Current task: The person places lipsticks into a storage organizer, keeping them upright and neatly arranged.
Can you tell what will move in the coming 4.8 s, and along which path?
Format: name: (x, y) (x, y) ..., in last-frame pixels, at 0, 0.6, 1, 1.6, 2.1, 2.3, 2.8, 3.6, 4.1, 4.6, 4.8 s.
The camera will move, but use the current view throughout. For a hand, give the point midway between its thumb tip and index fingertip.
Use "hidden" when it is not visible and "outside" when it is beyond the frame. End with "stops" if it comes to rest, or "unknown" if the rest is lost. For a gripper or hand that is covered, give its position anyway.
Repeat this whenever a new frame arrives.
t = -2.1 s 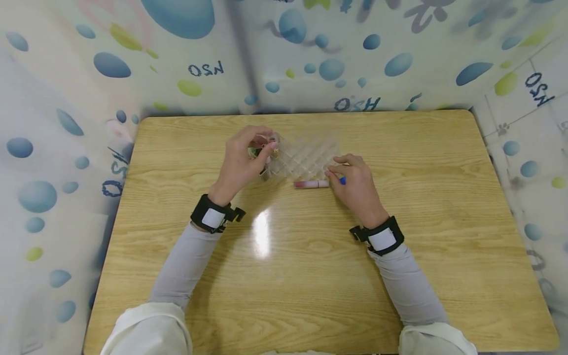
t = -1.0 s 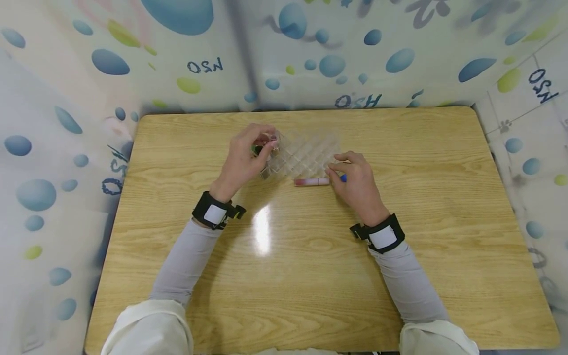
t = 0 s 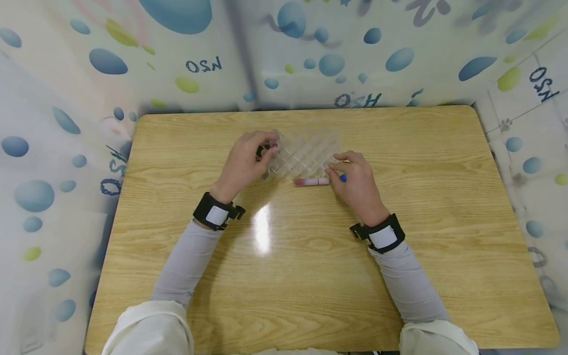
silver lipstick tube: hidden hidden hidden hidden hidden hidden (339, 193) (337, 193) (329, 200) (313, 206) (309, 204)
left hand: (272, 144) (273, 148) (272, 147) (273, 149) (278, 161) (280, 165) (286, 179) (290, 191) (297, 200) (302, 205) (299, 205)
right hand: (322, 168) (322, 168) (322, 168) (322, 169) (322, 168) (323, 168) (331, 173) (334, 197) (331, 206) (313, 208) (310, 205)

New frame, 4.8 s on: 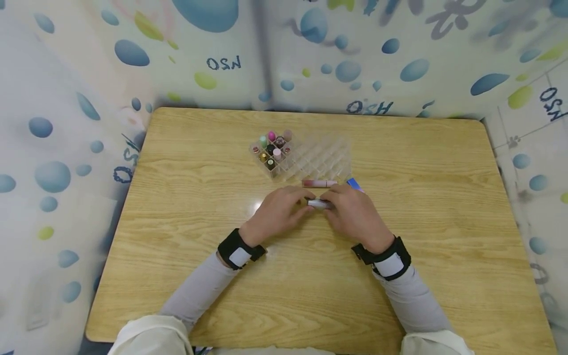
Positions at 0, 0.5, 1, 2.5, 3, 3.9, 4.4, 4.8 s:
silver lipstick tube: (319, 204) (317, 197) (316, 197) (313, 195) (306, 188) (286, 157) stops
left hand: (309, 205) (301, 199) (304, 201) (313, 196) (305, 189) (287, 159) (284, 152) (284, 154)
right hand: (319, 205) (320, 198) (318, 197) (336, 176) (333, 172) stops

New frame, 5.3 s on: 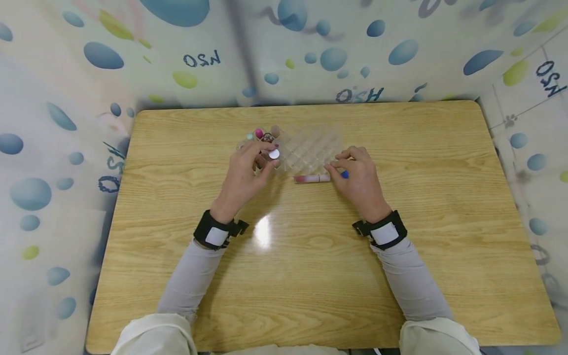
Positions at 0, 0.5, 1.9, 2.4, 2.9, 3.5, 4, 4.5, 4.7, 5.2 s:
pale pink lip gloss tube: (312, 178) (312, 178) (312, 178) (308, 179) (308, 180) (306, 187) (301, 193) stops
left hand: (271, 156) (273, 158) (277, 169) (294, 184) (297, 187) (297, 189) (298, 193) (295, 189) (296, 190) (301, 191)
right hand: (324, 166) (324, 166) (322, 166) (311, 183) (313, 185) (309, 188) (303, 193) (304, 187) (302, 189) (299, 192)

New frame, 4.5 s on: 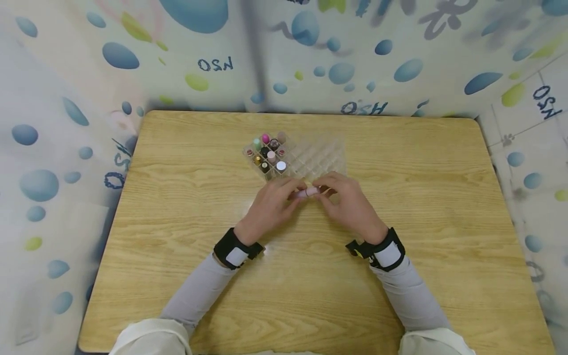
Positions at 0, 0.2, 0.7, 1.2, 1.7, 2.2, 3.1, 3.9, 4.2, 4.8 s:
pale pink lip gloss tube: (306, 193) (307, 193) (307, 196) (308, 191) (307, 190) (293, 168) (289, 133) (287, 130) (287, 132) (286, 139)
left hand: (300, 194) (301, 195) (306, 196) (308, 194) (308, 194) (294, 169) (289, 132) (286, 129) (285, 130) (284, 139)
right hand: (309, 192) (307, 194) (304, 197) (332, 170) (329, 174) stops

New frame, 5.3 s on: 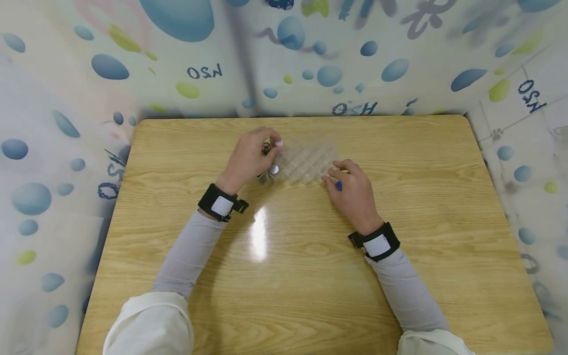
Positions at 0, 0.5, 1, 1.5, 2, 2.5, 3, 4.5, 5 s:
blue and pink lipstick: (339, 186) (339, 186) (339, 186) (339, 186) (339, 186) (344, 193) (329, 202) (302, 204) (301, 205)
left hand: (276, 145) (277, 145) (276, 145) (278, 160) (289, 187) (293, 200) (297, 201) (299, 205) (302, 207)
right hand: (321, 175) (320, 175) (320, 176) (325, 173) (337, 183) (345, 200) (333, 206) (304, 204) (301, 208)

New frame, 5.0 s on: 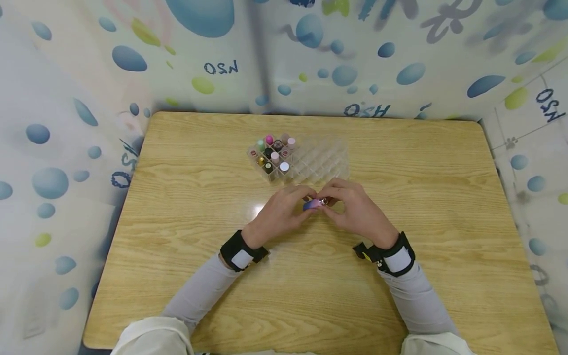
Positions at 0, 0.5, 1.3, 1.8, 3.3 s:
blue and pink lipstick: (314, 203) (312, 203) (315, 202) (313, 199) (295, 151)
left hand: (312, 205) (314, 200) (315, 203) (314, 200) (293, 147)
right hand: (311, 207) (312, 202) (327, 178) (330, 174) (332, 173)

